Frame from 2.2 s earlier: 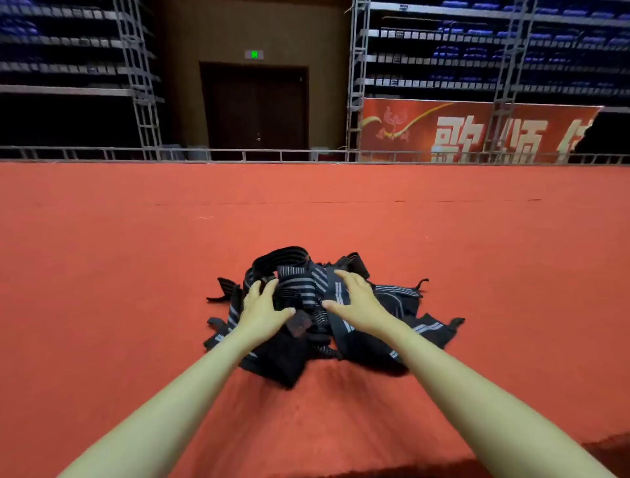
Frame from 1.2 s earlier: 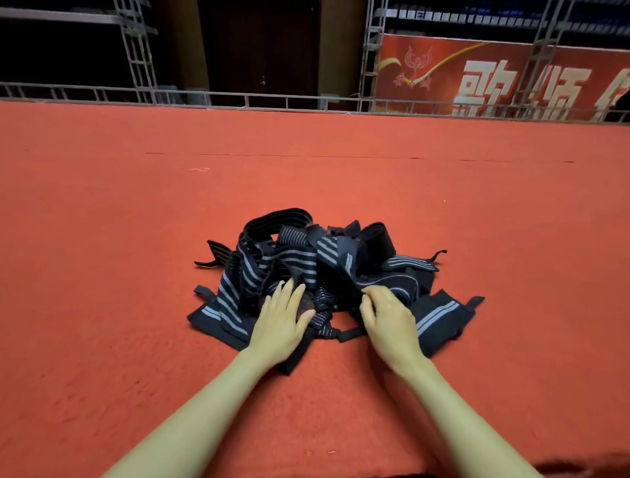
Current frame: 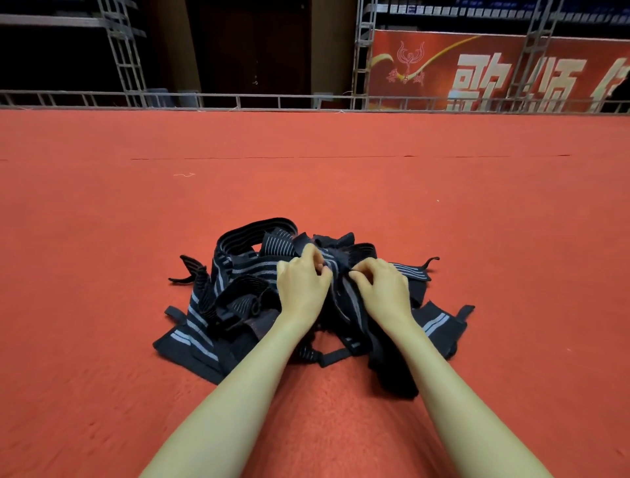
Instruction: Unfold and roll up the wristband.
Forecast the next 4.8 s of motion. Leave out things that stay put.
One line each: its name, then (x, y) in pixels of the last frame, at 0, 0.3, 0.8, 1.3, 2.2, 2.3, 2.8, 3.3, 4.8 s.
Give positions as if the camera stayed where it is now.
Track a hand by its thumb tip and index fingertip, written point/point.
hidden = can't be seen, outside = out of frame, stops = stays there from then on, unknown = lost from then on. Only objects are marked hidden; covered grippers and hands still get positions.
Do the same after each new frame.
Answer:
black wristband with double grey stripe: (379, 335) (403, 337) (380, 350) (294, 375) (279, 390) (289, 382) (279, 395) (271, 403) (312, 447)
left hand: (321, 264)/(317, 263) (322, 263)/(319, 260) (323, 303)/(318, 301) (188, 354)/(185, 359) (167, 398)/(165, 399) (163, 399)/(164, 396) (134, 418)/(126, 426) (164, 414)/(140, 413) (260, 427)/(250, 404)
right hand: (354, 269)/(355, 271) (394, 282)/(394, 283) (376, 316)/(374, 315) (342, 362)/(351, 346) (358, 391)/(354, 398) (390, 359)/(381, 365) (362, 351)/(371, 353) (393, 411)/(393, 379) (359, 425)/(369, 387)

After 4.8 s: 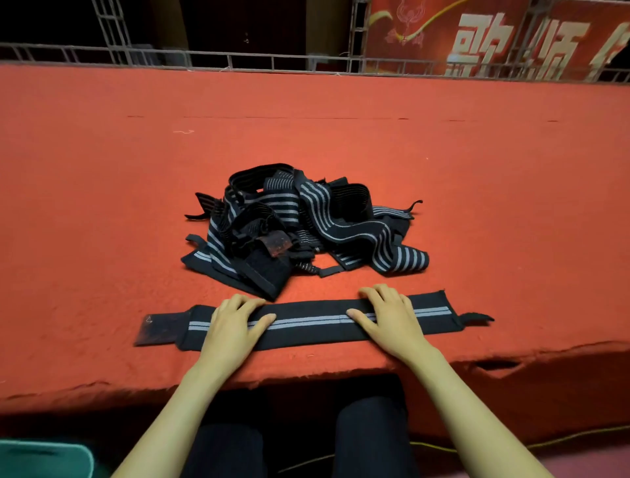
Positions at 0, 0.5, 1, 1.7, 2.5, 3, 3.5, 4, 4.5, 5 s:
black wristband with double grey stripe and velcro patch: (254, 264) (254, 264) (262, 251) (277, 204) (293, 220) (293, 212) (252, 224) (242, 234) (238, 243) (245, 214)
pile of black and grey striped wristbands: (305, 219) (305, 219) (306, 221) (314, 201) (317, 210) (315, 205) (318, 212) stops
left hand: (274, 312)/(265, 300) (269, 282)/(250, 255) (283, 253)/(260, 219) (287, 190)/(273, 179) (285, 229)/(284, 227) (291, 218)/(286, 205) (244, 275)/(269, 263) (265, 236)/(246, 213) (251, 223)/(268, 211) (251, 194)/(249, 192)
right hand: (350, 308)/(359, 291) (324, 286)/(328, 254) (287, 217)/(284, 180) (336, 183)/(334, 172) (343, 204)/(346, 204) (320, 204)/(320, 183) (296, 215)/(295, 202) (298, 202)/(302, 210) (284, 221)/(270, 208) (307, 162)/(309, 161)

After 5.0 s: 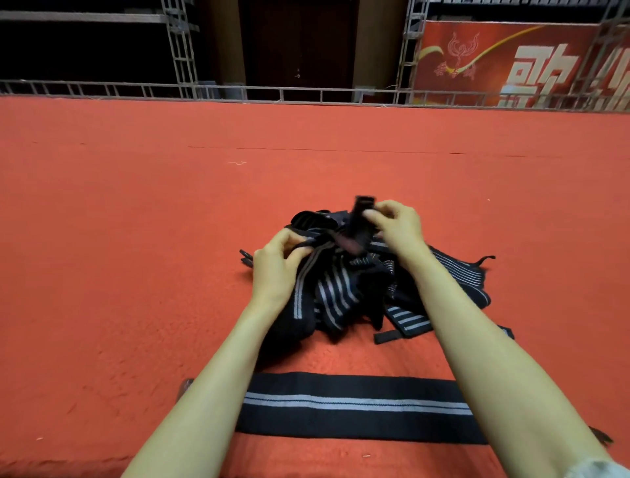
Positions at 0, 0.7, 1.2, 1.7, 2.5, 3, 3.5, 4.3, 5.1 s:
black wristband with double grey stripe: (374, 406) (374, 406) (374, 406) (374, 406) (374, 406) (374, 406) (374, 406) (374, 406) (375, 423)
black wristband with double grey stripe and velcro patch: (305, 286) (319, 295) (337, 342) (349, 384) (378, 399) (387, 389) (380, 384) (376, 393) (361, 403)
left hand: (307, 248)/(306, 248) (314, 279)/(317, 261) (276, 318)/(274, 308) (264, 363)/(260, 371) (326, 384)/(308, 335) (307, 356)/(299, 347) (264, 350)/(262, 346) (264, 370)/(251, 367) (196, 375)/(193, 363)
right hand: (367, 213)/(369, 211) (330, 302)/(345, 262) (350, 329)/(368, 274) (352, 381)/(367, 343) (407, 408)/(404, 354) (432, 390)/(446, 334) (438, 358)/(465, 337) (371, 400)/(372, 359) (331, 445)/(339, 362)

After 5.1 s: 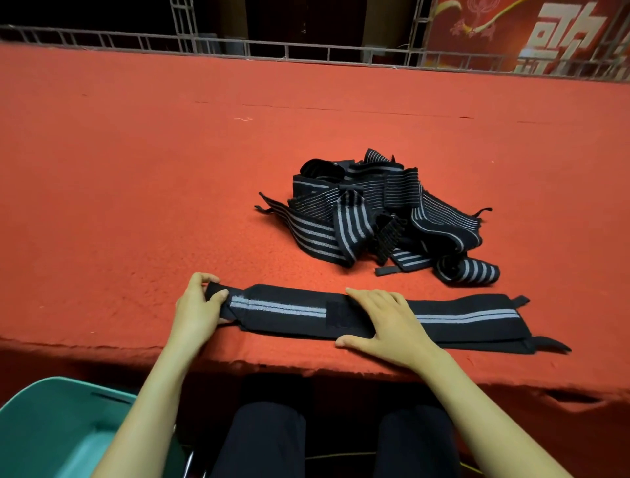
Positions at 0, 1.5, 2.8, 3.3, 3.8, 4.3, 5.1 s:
black wristband with double grey stripe: (374, 335) (369, 326) (393, 330) (413, 330) (415, 330) (378, 323) (379, 324)
black wristband with double grey stripe and velcro patch: (364, 314) (369, 314) (384, 315) (399, 316) (398, 316) (363, 314) (362, 315)
left hand: (222, 289)/(219, 280) (224, 290)/(235, 279) (243, 303)/(238, 292) (291, 311)/(294, 303) (288, 309)/(269, 286) (251, 310)/(245, 288) (285, 315)/(274, 292)
right hand: (338, 340)/(346, 284) (247, 323)/(244, 299) (295, 334)/(297, 312) (329, 335)/(324, 308) (327, 335)/(326, 308) (293, 336)/(290, 301) (346, 339)/(344, 300)

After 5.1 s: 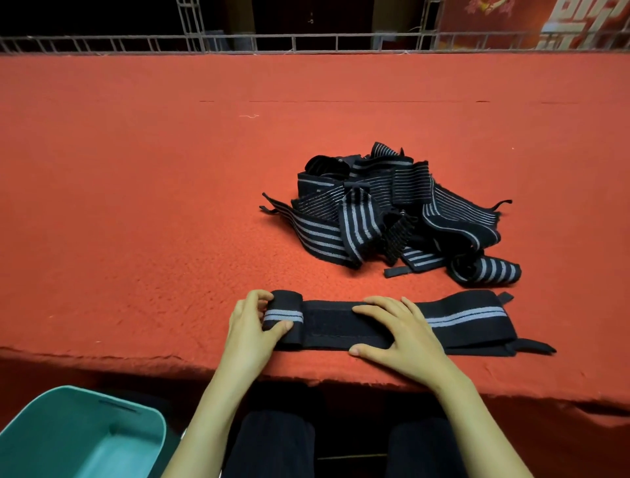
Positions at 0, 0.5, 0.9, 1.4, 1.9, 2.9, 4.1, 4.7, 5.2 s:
black wristband with double grey stripe: (384, 338) (392, 336) (401, 334) (406, 332) (352, 323) (354, 318) (309, 302) (343, 305) (342, 302)
black wristband with double grey stripe and velcro patch: (369, 322) (382, 325) (396, 324) (396, 322) (347, 315) (352, 314) (307, 299) (343, 303) (342, 300)
left hand: (288, 323)/(277, 299) (305, 321)/(302, 294) (352, 321)/(346, 299) (355, 325)/(324, 295) (305, 306)/(289, 283) (329, 312)/(343, 296) (301, 306)/(286, 279) (336, 302)/(348, 295) (344, 307)/(321, 284)
right hand: (351, 349)/(350, 305) (365, 350)/(361, 302) (396, 352)/(392, 302) (396, 350)/(393, 302) (342, 340)/(340, 305) (384, 345)/(383, 306) (334, 338)/(335, 294) (377, 331)/(380, 292) (383, 317)/(387, 298)

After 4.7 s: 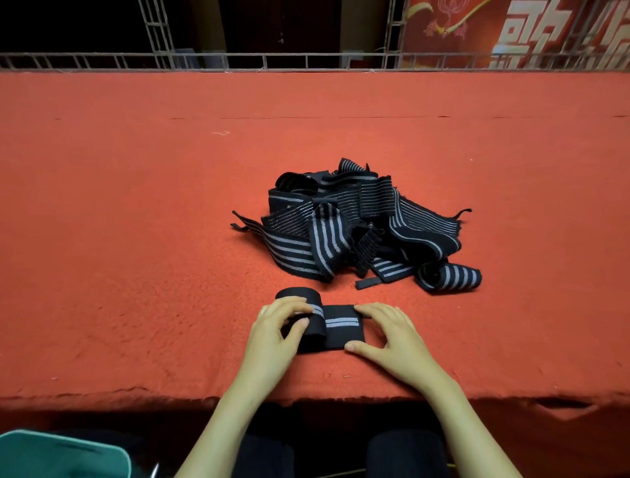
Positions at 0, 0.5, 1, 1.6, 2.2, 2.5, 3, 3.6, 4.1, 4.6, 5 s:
black wristband with double grey stripe: (311, 321) (311, 317) (363, 313) (389, 308) (446, 300) (510, 261) (494, 253) (498, 254) stops
black wristband with double grey stripe and velcro patch: (311, 319) (311, 315) (363, 313) (389, 308) (446, 300) (510, 261) (494, 253) (498, 254) stops
left hand: (306, 318)/(317, 310) (315, 322)/(291, 300) (383, 308)/(375, 289) (390, 337)/(372, 293) (434, 326)/(428, 283) (503, 270)/(488, 252) (486, 259)/(468, 238) (485, 252)/(482, 234) (352, 239)/(360, 229) (335, 235)/(328, 232) (328, 211)/(323, 202)
right hand: (348, 345)/(351, 304) (352, 329)/(357, 310) (414, 301)/(403, 300) (403, 323)/(405, 287) (456, 331)/(454, 289) (532, 256)/(517, 229) (498, 240)/(492, 247) (498, 256)/(496, 244) (394, 238)/(392, 224) (378, 227)/(375, 211) (349, 206)/(333, 196)

